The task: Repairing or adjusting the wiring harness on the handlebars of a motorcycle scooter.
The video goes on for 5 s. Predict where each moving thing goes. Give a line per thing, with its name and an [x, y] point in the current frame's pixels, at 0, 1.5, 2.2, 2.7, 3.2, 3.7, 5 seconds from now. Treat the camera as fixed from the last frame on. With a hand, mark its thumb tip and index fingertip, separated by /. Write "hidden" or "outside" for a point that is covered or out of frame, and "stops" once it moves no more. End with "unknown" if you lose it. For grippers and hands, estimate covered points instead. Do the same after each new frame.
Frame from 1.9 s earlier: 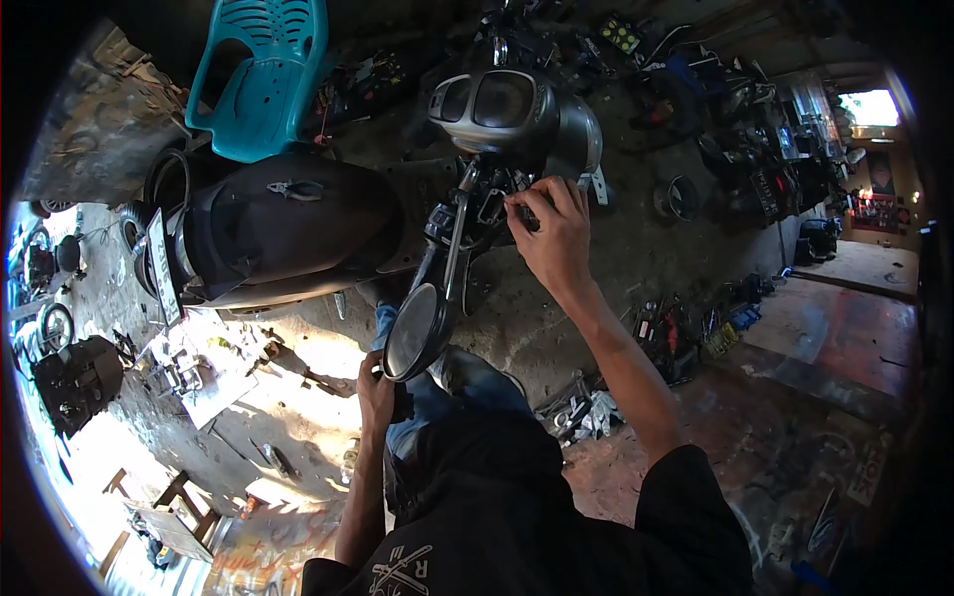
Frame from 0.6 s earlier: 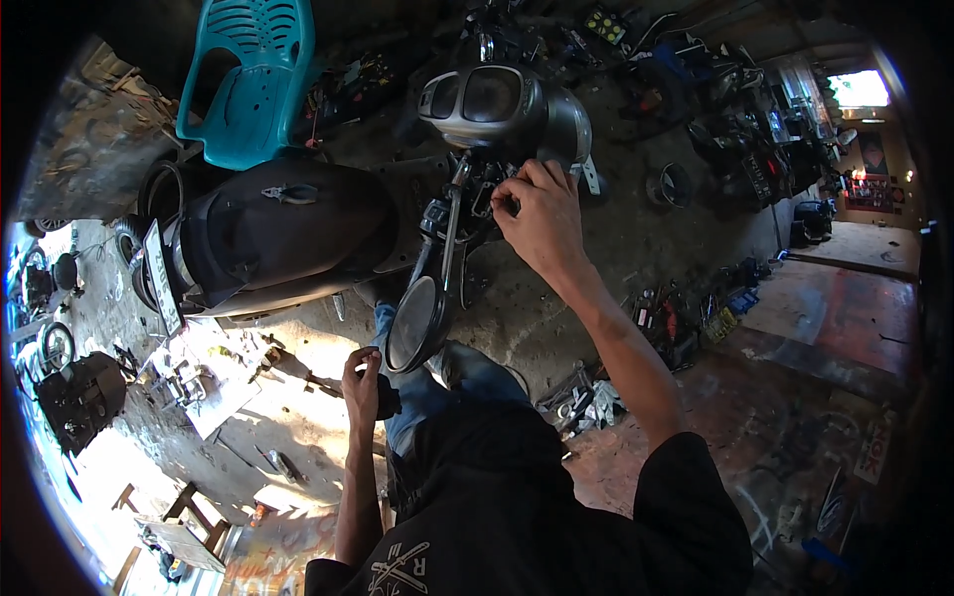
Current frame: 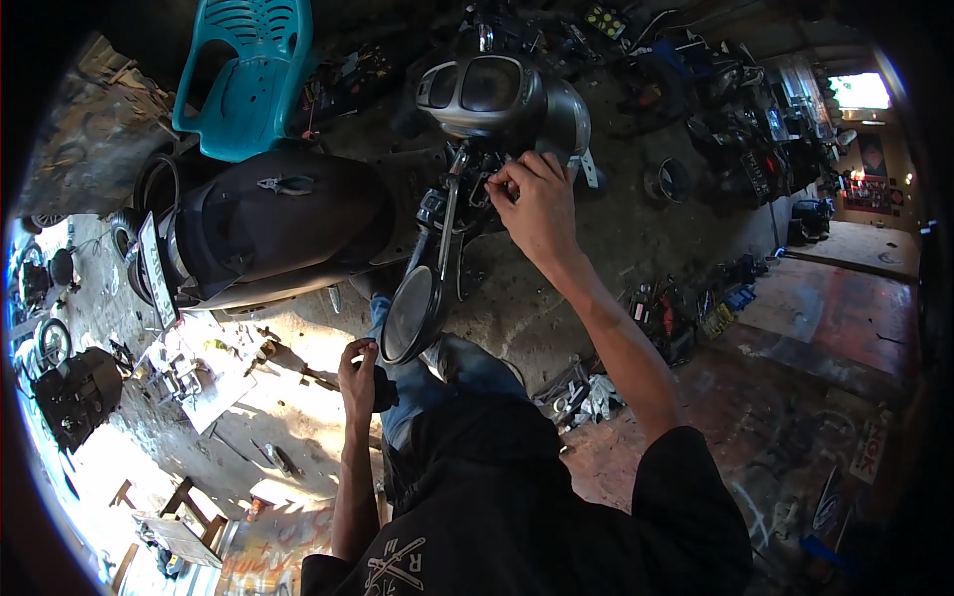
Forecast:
left hand: [370, 345]/[371, 346] [365, 344]/[367, 343] [394, 327]/[386, 321] [494, 222]/[480, 205] [486, 194]/[475, 183] [483, 190]/[474, 178] [464, 210]/[456, 190]

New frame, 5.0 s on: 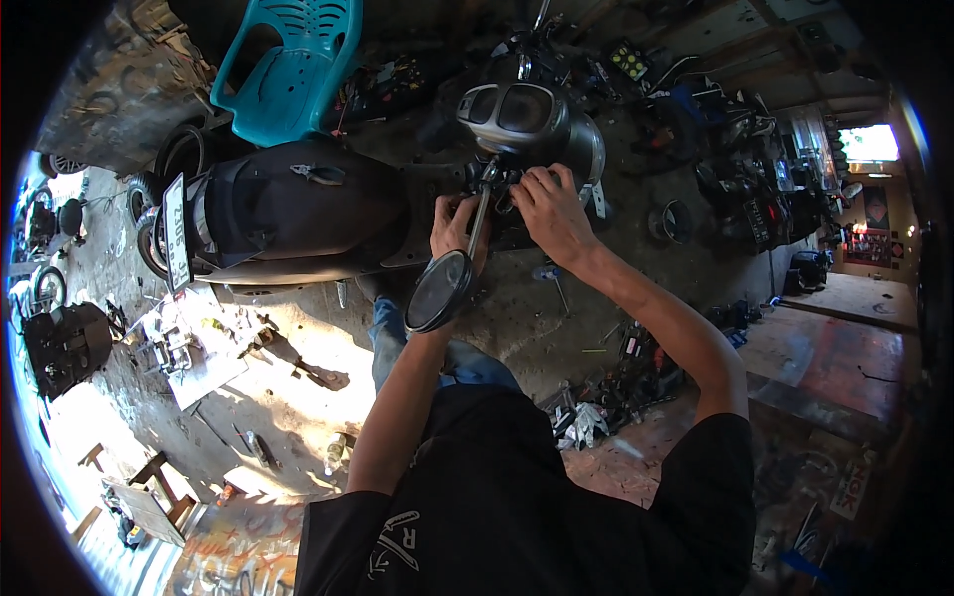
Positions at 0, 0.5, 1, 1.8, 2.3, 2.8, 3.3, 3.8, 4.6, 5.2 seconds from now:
left hand: [486, 218]/[482, 199] [478, 224]/[467, 201] stops

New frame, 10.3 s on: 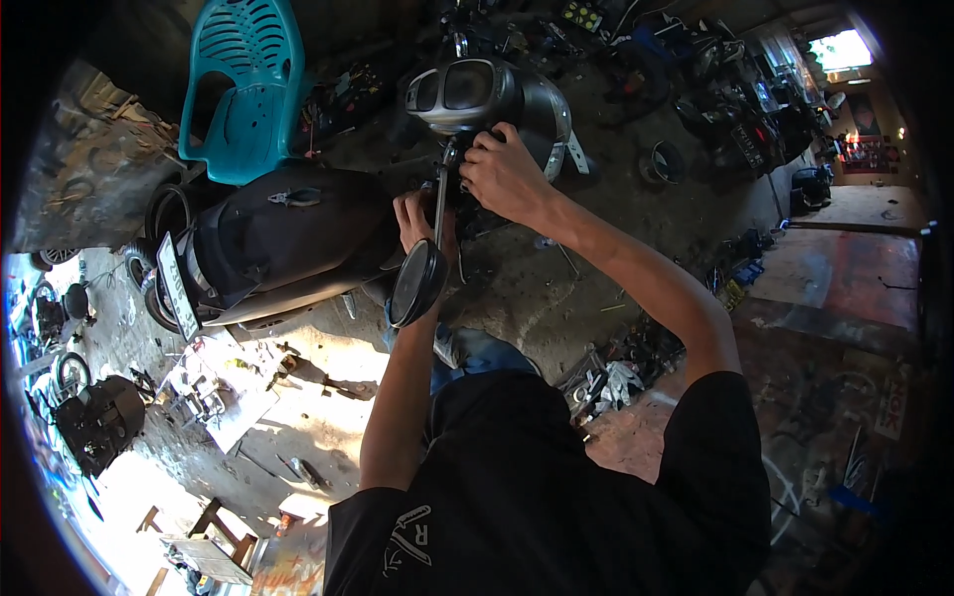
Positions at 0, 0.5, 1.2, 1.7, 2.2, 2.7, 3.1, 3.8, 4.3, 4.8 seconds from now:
thin metal wire pin: hidden [495, 163] [478, 243] [482, 237] [489, 192] hidden hidden hidden hidden hidden
left hand: [445, 207]/[428, 189] [430, 245]/[413, 234] [481, 258]/[481, 252] [477, 243]/[483, 241] [460, 256]/[461, 251] [410, 261]/[441, 270] [412, 264]/[438, 267] [429, 259]/[437, 266] stops
right hand: [469, 183]/[471, 176] [498, 170]/[502, 169] [508, 250]/[511, 236] [495, 255]/[499, 245] [509, 197]/[515, 190] [489, 178]/[495, 176] [487, 175]/[490, 172] [485, 177]/[488, 171] [483, 180]/[484, 171] [479, 171]/[482, 166]

